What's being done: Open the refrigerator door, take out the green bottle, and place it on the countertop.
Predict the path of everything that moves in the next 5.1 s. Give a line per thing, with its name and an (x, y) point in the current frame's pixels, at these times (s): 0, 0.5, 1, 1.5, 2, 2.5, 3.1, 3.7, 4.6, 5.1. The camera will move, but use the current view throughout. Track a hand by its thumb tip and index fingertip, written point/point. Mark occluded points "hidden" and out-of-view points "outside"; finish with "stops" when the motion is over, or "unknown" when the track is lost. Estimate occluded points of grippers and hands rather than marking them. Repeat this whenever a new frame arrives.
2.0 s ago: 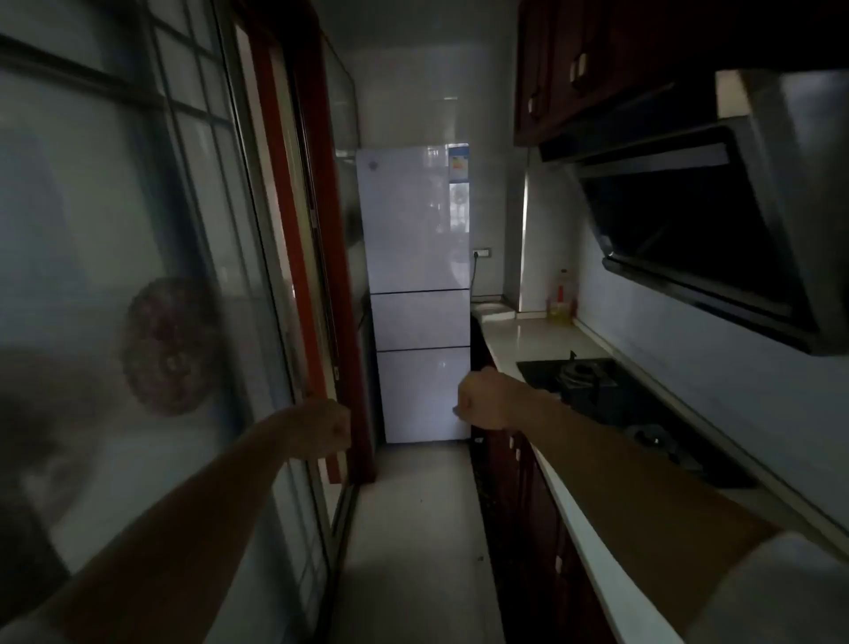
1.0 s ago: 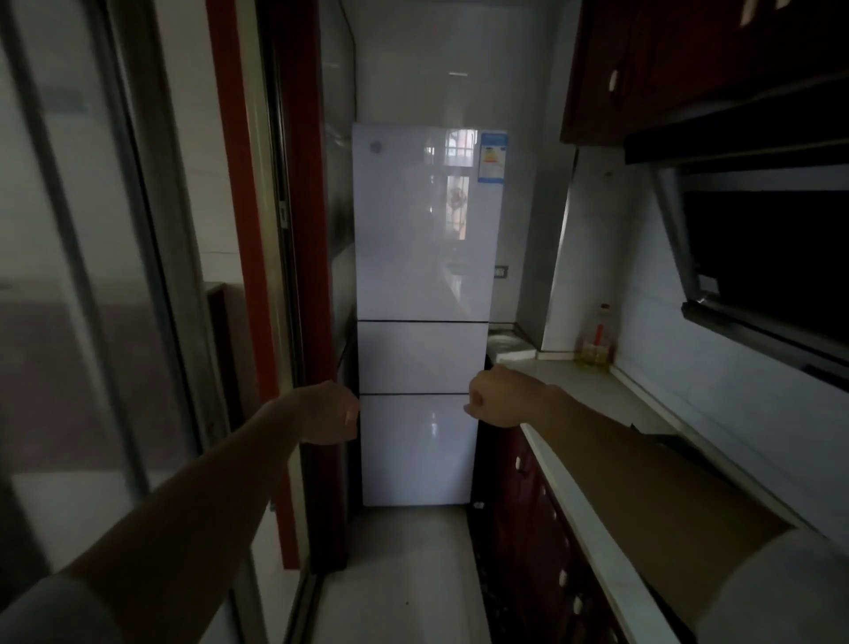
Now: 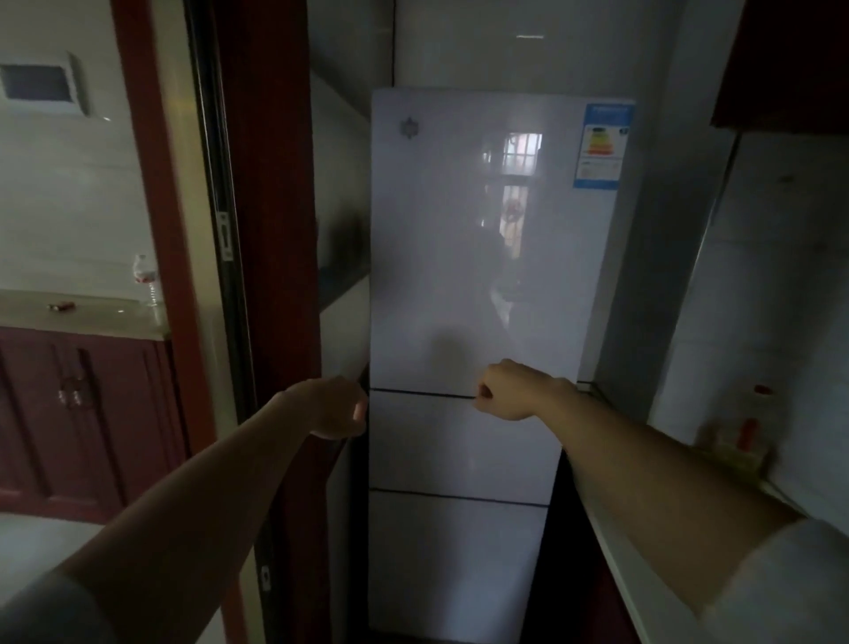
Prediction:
white upper refrigerator door: (488, 247) (488, 247) (488, 247) (488, 247) (474, 241) (478, 236) (508, 246) (544, 274) (635, 280) (658, 283)
left hand: (366, 425)/(358, 417) (388, 364)/(379, 365) (390, 334)/(380, 344) (368, 338)/(365, 342) (380, 335)/(366, 334) (386, 323)/(369, 315) (420, 372)/(405, 358) (505, 427)/(481, 421) (691, 461)/(649, 404) (789, 463)/(737, 398)
right hand: (478, 400)/(499, 408) (450, 347)/(464, 354) (406, 302)/(411, 307) (372, 282)/(374, 276) (364, 286)/(369, 273) (360, 296)/(371, 278) (389, 313)/(394, 305) (492, 355)/(484, 319) (666, 391)/(641, 342) (775, 414)/(730, 343)

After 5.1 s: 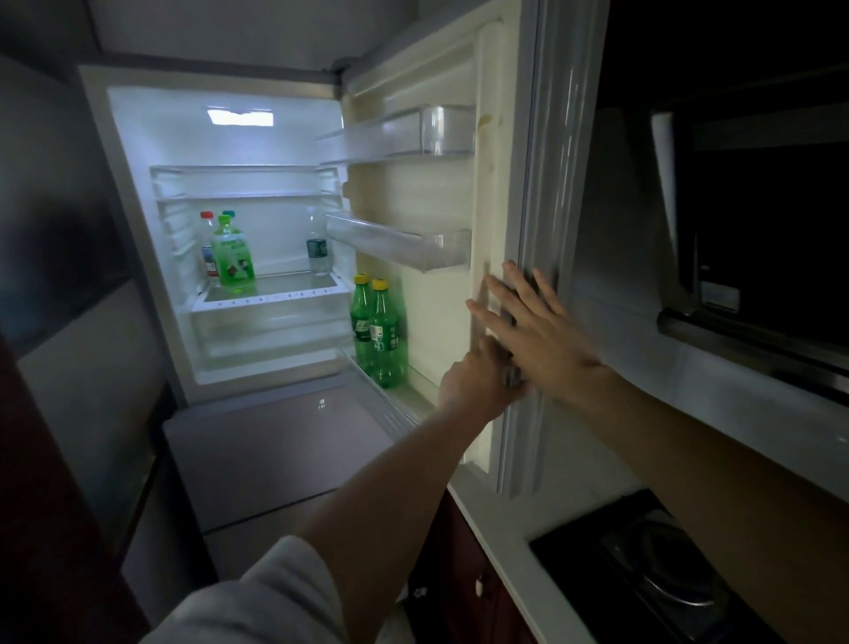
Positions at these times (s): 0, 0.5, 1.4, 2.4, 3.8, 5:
large green bottle with green cap: (233, 258) (233, 258) (233, 258) (229, 250) (229, 244) (218, 340)
left hand: (531, 381)/(493, 336) (407, 390)/(387, 385) (202, 354)/(201, 351) (243, 265)/(209, 261) (231, 229)/(230, 229) (225, 318)/(204, 305)
right hand: (517, 343)/(475, 292) (428, 352)/(416, 329) (270, 323)/(281, 330) (266, 261)/(272, 263) (242, 255)/(250, 248) (253, 367)/(244, 343)

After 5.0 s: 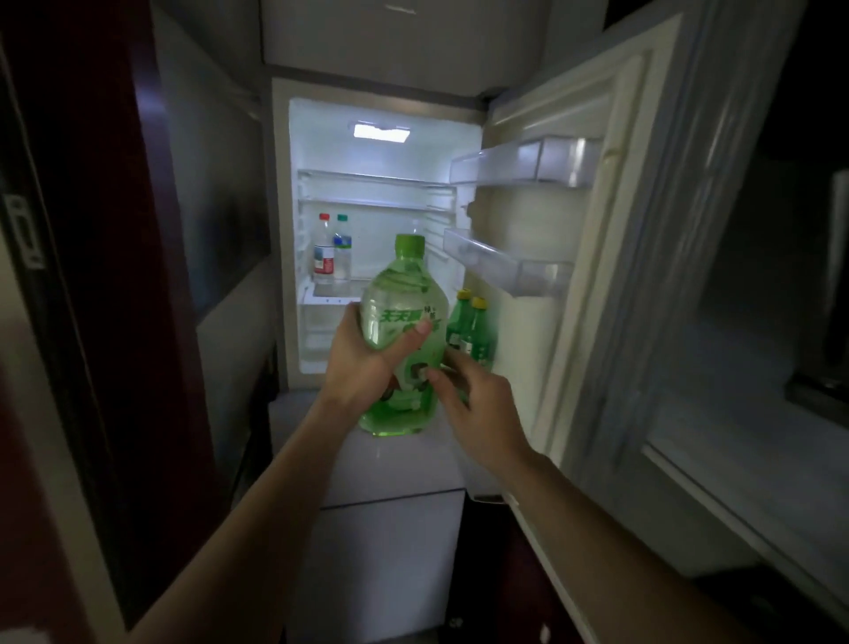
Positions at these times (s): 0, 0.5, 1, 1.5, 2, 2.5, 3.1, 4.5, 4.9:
large green bottle with green cap: (402, 343) (559, 381) outside hidden hidden hidden hidden hidden hidden
left hand: (429, 324)/(395, 308) (590, 360)/(525, 336) outside/(791, 404) unknown
right hand: (434, 373)/(428, 349) (574, 411)/(565, 377) outside unknown

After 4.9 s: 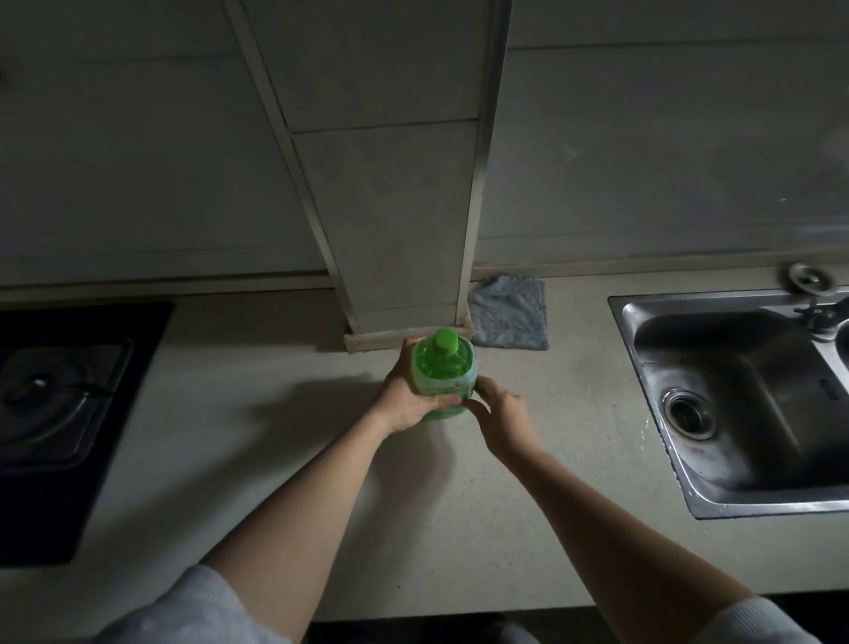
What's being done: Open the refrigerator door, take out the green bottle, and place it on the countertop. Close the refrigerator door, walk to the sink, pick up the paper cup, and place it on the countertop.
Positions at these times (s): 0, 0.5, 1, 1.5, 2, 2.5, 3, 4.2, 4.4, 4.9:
left hand: (460, 404)/(432, 347) (376, 421)/(365, 400) outside unknown
right hand: (463, 402)/(467, 380) (452, 431)/(460, 431) outside/(27, 489) unknown

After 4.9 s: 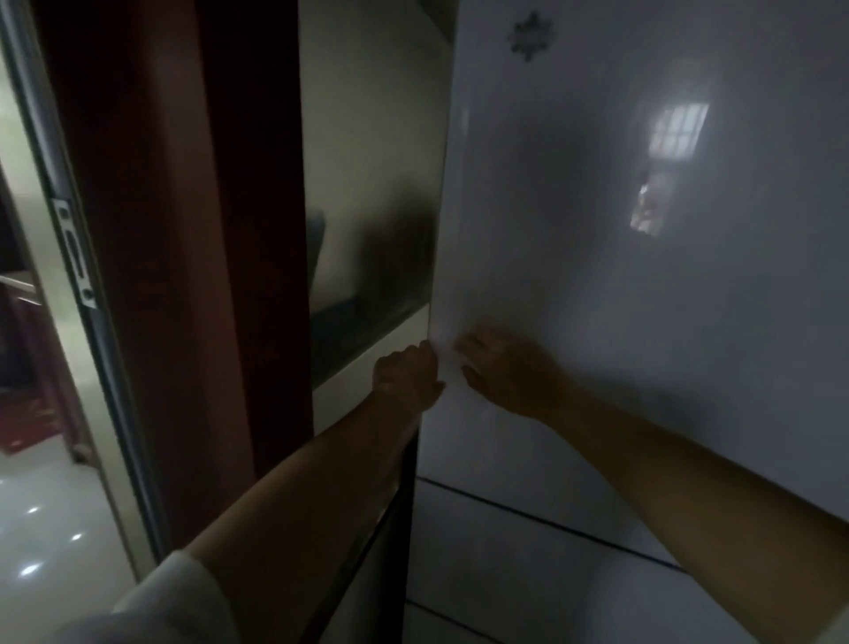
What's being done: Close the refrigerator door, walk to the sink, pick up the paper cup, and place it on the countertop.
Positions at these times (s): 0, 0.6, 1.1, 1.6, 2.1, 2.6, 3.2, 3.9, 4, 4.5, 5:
left hand: (446, 378)/(427, 351) (616, 594)/(599, 572) unknown
right hand: (469, 367)/(467, 351) (667, 587)/(707, 634) unknown

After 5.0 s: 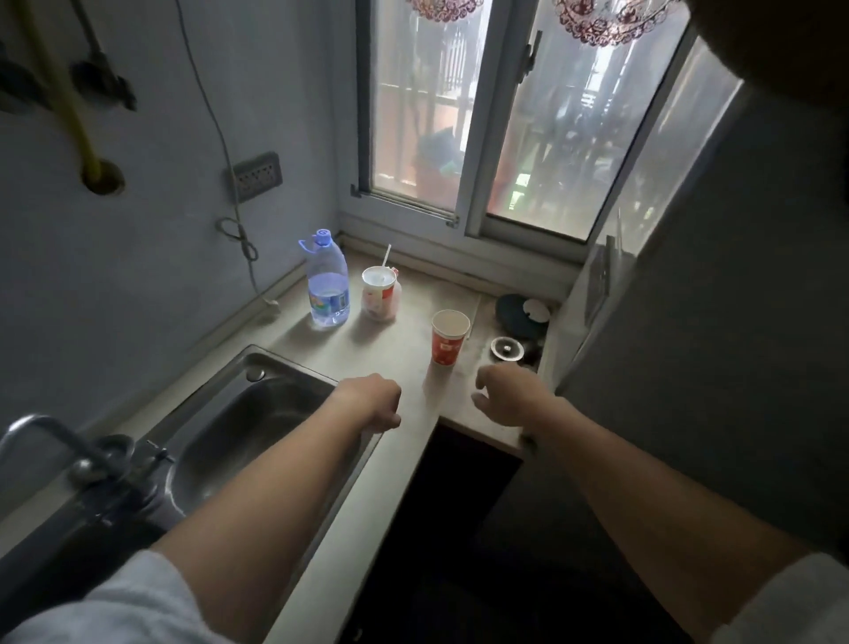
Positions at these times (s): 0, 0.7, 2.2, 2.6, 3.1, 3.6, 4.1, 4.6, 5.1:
red paper cup: (448, 337) (448, 337) (280, 339) (100, 519) outside hidden hidden hidden hidden
left hand: (393, 415)/(383, 415) (412, 364)/(404, 364) (287, 374)/(249, 358) (133, 581)/(63, 599) outside unknown
right hand: (474, 394)/(481, 387) (447, 364)/(474, 345) (260, 357)/(276, 320) (87, 570)/(78, 489) outside unknown

